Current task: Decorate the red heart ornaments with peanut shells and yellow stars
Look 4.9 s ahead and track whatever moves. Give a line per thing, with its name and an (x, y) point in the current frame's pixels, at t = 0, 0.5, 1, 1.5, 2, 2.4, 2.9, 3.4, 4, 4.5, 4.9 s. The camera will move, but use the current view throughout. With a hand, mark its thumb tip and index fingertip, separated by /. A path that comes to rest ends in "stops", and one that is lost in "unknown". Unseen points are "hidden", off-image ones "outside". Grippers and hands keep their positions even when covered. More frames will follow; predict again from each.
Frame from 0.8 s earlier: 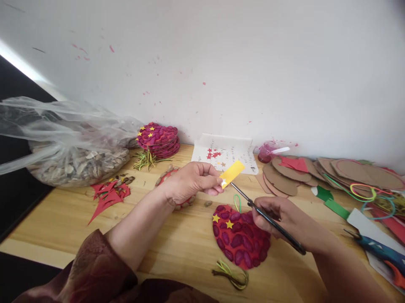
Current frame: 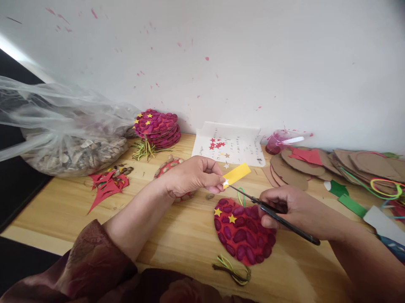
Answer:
black scissors: (273, 212) (271, 214) (269, 216) (267, 217) (267, 217) (267, 217) (266, 217) (265, 213) (261, 204) (263, 197) (273, 180)
yellow paper strip: (237, 174) (236, 180) (237, 183) (236, 184) (236, 186) (236, 186) (236, 185) (236, 183) (235, 178) (232, 166) (242, 166)
small white star template on yellow paper piece: (225, 183) (225, 188) (224, 191) (223, 191) (223, 193) (223, 192) (223, 191) (223, 190) (224, 184) (224, 173) (232, 177)
left hand: (232, 183)/(223, 182) (228, 189)/(223, 186) (226, 191)/(222, 189) (227, 194)/(222, 190) (224, 194)/(221, 192) (225, 194)/(222, 192) (224, 193)/(221, 190) (222, 190)/(221, 188) (227, 185)/(223, 183) (227, 174)/(220, 174) (235, 176)/(227, 177)
right hand: (258, 225)/(279, 219) (259, 226)/(282, 219) (257, 226)/(283, 219) (258, 227)/(284, 219) (257, 226)/(281, 221) (257, 225)/(283, 221) (255, 225)/(280, 221) (254, 221)/(280, 217) (251, 210)/(274, 210) (252, 202)/(275, 206) (255, 189)/(262, 192)

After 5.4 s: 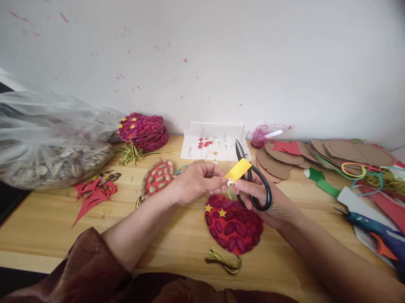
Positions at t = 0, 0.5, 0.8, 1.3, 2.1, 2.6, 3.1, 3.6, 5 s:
black scissors: (251, 177) (253, 176) (254, 177) (253, 179) (257, 178) stops
yellow paper strip: (239, 170) (236, 164) (240, 169) (242, 171) (247, 169) stops
small white star template on yellow paper piece: (230, 182) (228, 176) (232, 181) (233, 182) (236, 178) (237, 178) (237, 177) (236, 177) hidden
left hand: (234, 181)/(224, 184) (233, 176)/(223, 179) (238, 181)/(226, 182) (236, 182)/(228, 184) (238, 179)/(234, 182) (243, 185)/(235, 183) (243, 182)/(234, 181) (242, 182)/(236, 183) (241, 178)/(235, 183)

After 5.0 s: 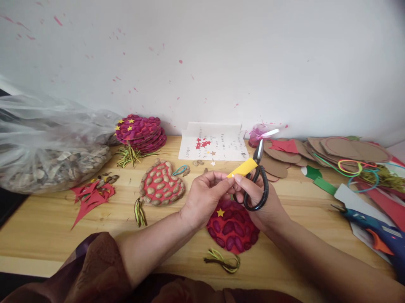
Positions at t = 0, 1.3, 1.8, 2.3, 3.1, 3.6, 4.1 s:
black scissors: (256, 177) (246, 197) (244, 196) (244, 196) (243, 197) (242, 195) (239, 195)
yellow paper strip: (243, 168) (221, 148) (220, 148) stops
left hand: (238, 178)/(232, 183) (214, 157)/(208, 163) stops
right hand: (234, 175)/(239, 190) (231, 199)/(243, 206) (227, 198)/(245, 206) (227, 203)/(245, 207) (226, 202)/(245, 208) (226, 201)/(246, 206) (224, 199)/(245, 204)

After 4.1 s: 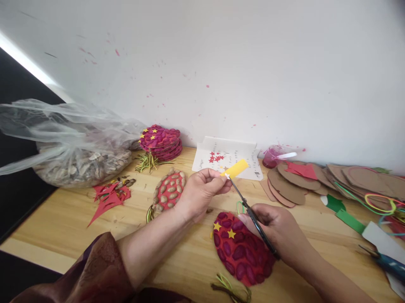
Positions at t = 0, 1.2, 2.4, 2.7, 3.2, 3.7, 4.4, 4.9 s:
black scissors: (253, 217) (263, 217) (262, 217) (261, 218) (260, 219) (258, 218) (257, 218) (276, 220)
yellow paper strip: (235, 169) (243, 173) (243, 175) (243, 174) (243, 174) (243, 176) (239, 173) (239, 173)
small white star template on yellow paper piece: (227, 176) (233, 181) (233, 182) (233, 182) (232, 182) (232, 182) (231, 183) (229, 188)
left hand: (233, 177)/(222, 180) (237, 181)/(227, 185) (239, 183)/(227, 186) (239, 182)/(227, 185) (238, 183)/(227, 186) (238, 183)/(227, 185) (237, 185)/(226, 187) (235, 190)/(225, 189)
right hand: (237, 219)/(259, 229) (242, 218)/(258, 226) (241, 218)/(259, 227) (242, 218)/(259, 227) (241, 217)/(262, 227) (241, 218)/(259, 227) (241, 216)/(262, 228) (260, 224)/(280, 232)

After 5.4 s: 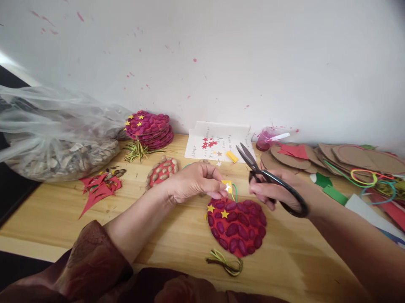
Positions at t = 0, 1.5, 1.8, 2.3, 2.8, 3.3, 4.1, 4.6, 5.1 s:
black scissors: (269, 179) (253, 175) (253, 175) (253, 175) (252, 176) (255, 174) (260, 196) stops
small white star template on yellow paper piece: (227, 186) (232, 182) (232, 182) (232, 181) (232, 181) (226, 174) (219, 166) (219, 169) (219, 169)
left hand: (230, 191)/(223, 187) (235, 180)/(230, 183) (234, 183)/(229, 183) (233, 179)/(229, 183) (232, 181)/(227, 184) (228, 174)/(222, 175) (221, 166)/(215, 168) stops
right hand: (249, 189)/(256, 196) (231, 184)/(238, 185) (231, 184)/(237, 187) (231, 184)/(237, 186) (230, 183)/(235, 186) (235, 179)/(244, 188) (244, 206)/(266, 205) stops

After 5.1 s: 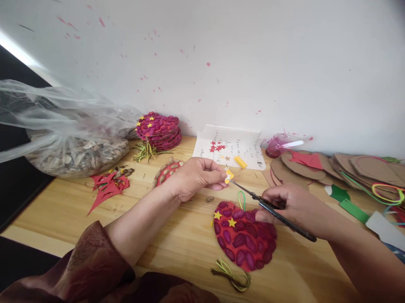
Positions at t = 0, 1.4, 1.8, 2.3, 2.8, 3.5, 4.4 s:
right hand: (255, 219)/(275, 219) (253, 217)/(282, 215) (254, 214)/(282, 215) (253, 213)/(277, 216) (251, 212)/(280, 216) (252, 211)/(283, 215) (251, 210)/(283, 212)

